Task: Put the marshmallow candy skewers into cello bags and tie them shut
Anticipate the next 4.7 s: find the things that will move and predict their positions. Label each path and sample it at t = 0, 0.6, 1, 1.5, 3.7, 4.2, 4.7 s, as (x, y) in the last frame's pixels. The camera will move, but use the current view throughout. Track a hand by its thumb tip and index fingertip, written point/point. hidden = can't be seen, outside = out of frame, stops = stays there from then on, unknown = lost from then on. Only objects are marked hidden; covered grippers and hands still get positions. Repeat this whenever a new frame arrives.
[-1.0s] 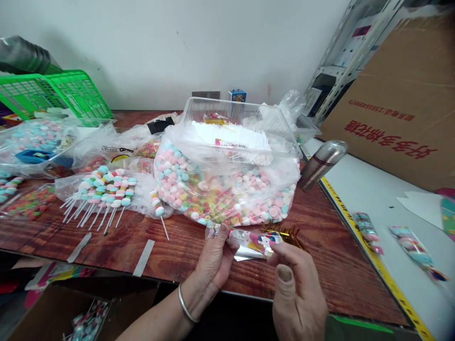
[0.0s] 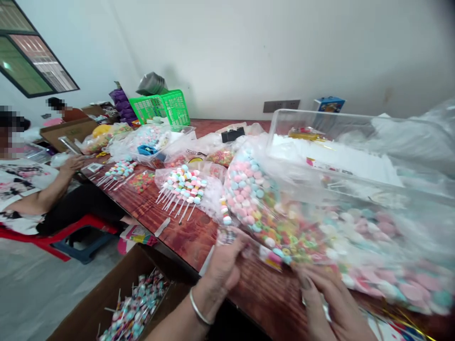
printed cello bag: (250, 246) (177, 224) (196, 171) (209, 170) (339, 257) (349, 264) (360, 276)
left hand: (248, 235)/(241, 241) (174, 216)/(172, 222) (198, 165)/(198, 172) (213, 168)/(210, 172) (341, 239)/(320, 234) (355, 247)/(327, 235) (384, 268)/(370, 266)
right hand: (295, 279)/(288, 266) (191, 208)/(196, 206) (196, 206)/(200, 208) (202, 202)/(200, 206) unknown

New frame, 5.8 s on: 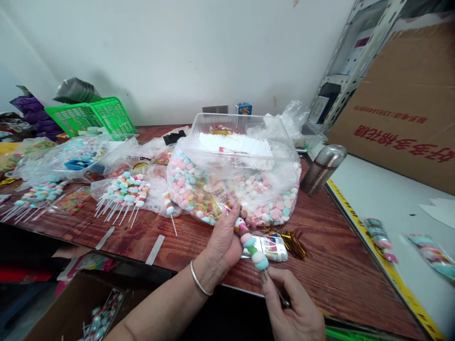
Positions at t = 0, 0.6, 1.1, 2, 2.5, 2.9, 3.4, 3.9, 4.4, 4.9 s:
printed cello bag: (232, 212) (230, 208) (233, 210) (235, 208) (234, 212) (234, 213) (237, 212) (240, 220) (247, 233) (250, 228)
marshmallow skewer with green candy: (250, 243) (253, 241) (254, 240) (254, 240) (251, 240) (250, 241) (250, 235) (246, 230) (247, 234) (251, 229)
left hand: (242, 203)/(240, 210) (240, 205)/(244, 209) (241, 206)/(246, 213) (244, 208)/(255, 216) (245, 209)/(244, 212) (242, 206)/(245, 213) (247, 209)/(250, 216) (253, 214)/(255, 220) (252, 213)/(252, 217) (269, 237)/(279, 241)
right hand: (263, 276)/(261, 276) (269, 270)/(263, 277) (270, 270)/(267, 274) (270, 267)/(264, 275) (267, 271)/(265, 269) (267, 276)/(263, 267) (264, 263)/(259, 271) (262, 268)/(257, 266) (264, 266)/(257, 268) (269, 256)/(265, 252)

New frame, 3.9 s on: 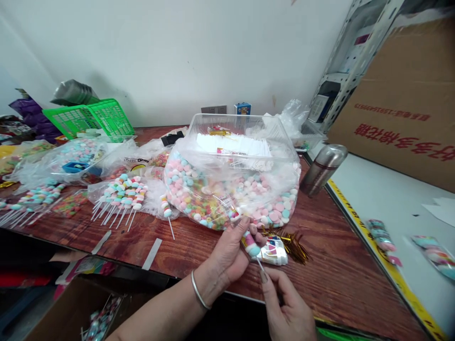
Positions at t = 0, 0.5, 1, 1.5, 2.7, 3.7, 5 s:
printed cello bag: (238, 223) (245, 236) (249, 231) (254, 231) (269, 235) (283, 241) (281, 231)
marshmallow skewer with green candy: (245, 233) (245, 237) (249, 232) (255, 232) (269, 235) (283, 241) (281, 231)
gold twist tie: hidden hidden hidden hidden (318, 248) (260, 250) (260, 243)
left hand: (251, 217)/(253, 223) (249, 216)/(251, 219) (267, 240)/(278, 244) (269, 250)/(282, 251) (251, 236)/(260, 243) (254, 245)/(264, 235) (254, 241)/(264, 235)
right hand: (261, 273)/(256, 270) (263, 271)/(256, 273) (268, 261)/(264, 255) (269, 262)/(263, 262) (327, 261)/(325, 264) (262, 256)/(260, 265) (264, 247)/(259, 248)

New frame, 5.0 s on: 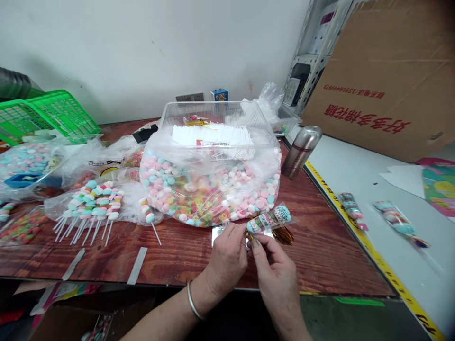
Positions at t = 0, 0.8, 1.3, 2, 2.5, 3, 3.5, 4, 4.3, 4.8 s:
printed cello bag: (268, 221) (260, 213) (263, 237) hidden hidden hidden hidden hidden hidden hidden
marshmallow skewer with green candy: (268, 221) (260, 213) (263, 237) hidden hidden hidden hidden hidden hidden hidden
gold twist tie: (250, 236) (254, 245) (251, 267) hidden hidden hidden hidden hidden hidden hidden
left hand: (243, 235)/(253, 227) (245, 227)/(265, 219) (243, 232)/(281, 248) unknown
right hand: (253, 241)/(249, 241) (260, 243)/(256, 245) (257, 267)/(252, 273) (238, 237)/(241, 227) (242, 237)/(241, 236) (249, 239)/(247, 232) (272, 234)/(256, 228) (248, 242)/(248, 235) (259, 238)/(259, 242) (253, 245)/(253, 243)

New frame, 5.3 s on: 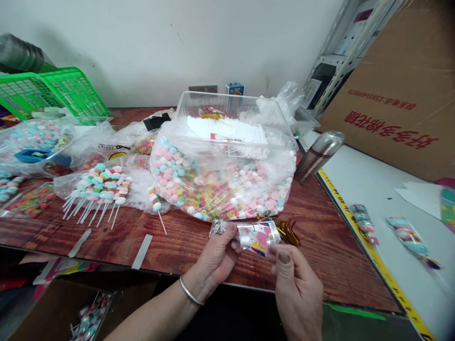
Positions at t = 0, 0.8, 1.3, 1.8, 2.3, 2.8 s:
printed cello bag: (243, 236) (211, 229) (53, 246) (70, 240) (64, 220) (45, 240)
marshmallow skewer with orange candy: hidden hidden (116, 190) (123, 191) (126, 195) (127, 193)
left hand: (236, 224)/(230, 230) (204, 217)/(200, 222) (38, 241)/(45, 254) (61, 233)/(67, 243) (56, 212)/(63, 218) (37, 232)/(44, 240)

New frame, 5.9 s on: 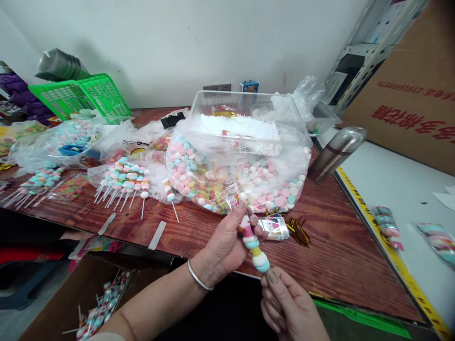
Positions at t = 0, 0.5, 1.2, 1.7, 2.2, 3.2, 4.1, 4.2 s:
printed cello bag: (237, 208) (240, 212) (250, 218) (241, 216) (247, 219) (241, 208) (243, 218) (244, 218)
marshmallow skewer with yellow candy: (252, 243) (253, 242) (253, 231) (247, 227) (250, 226) (249, 223) (245, 220) (245, 221)
left hand: (245, 202)/(250, 212) (247, 204)/(252, 214) (256, 210)/(262, 225) (246, 198)/(252, 203) (253, 209)/(262, 212) (241, 198)/(251, 197) (243, 199)/(253, 206) (243, 198)/(252, 205)
right hand: (269, 269)/(263, 287) (263, 275)/(261, 278) (260, 260)/(257, 262) (263, 263)/(259, 258) (263, 247)/(254, 262) (263, 255)/(261, 261) (261, 255)/(258, 255) (261, 257)/(259, 267)

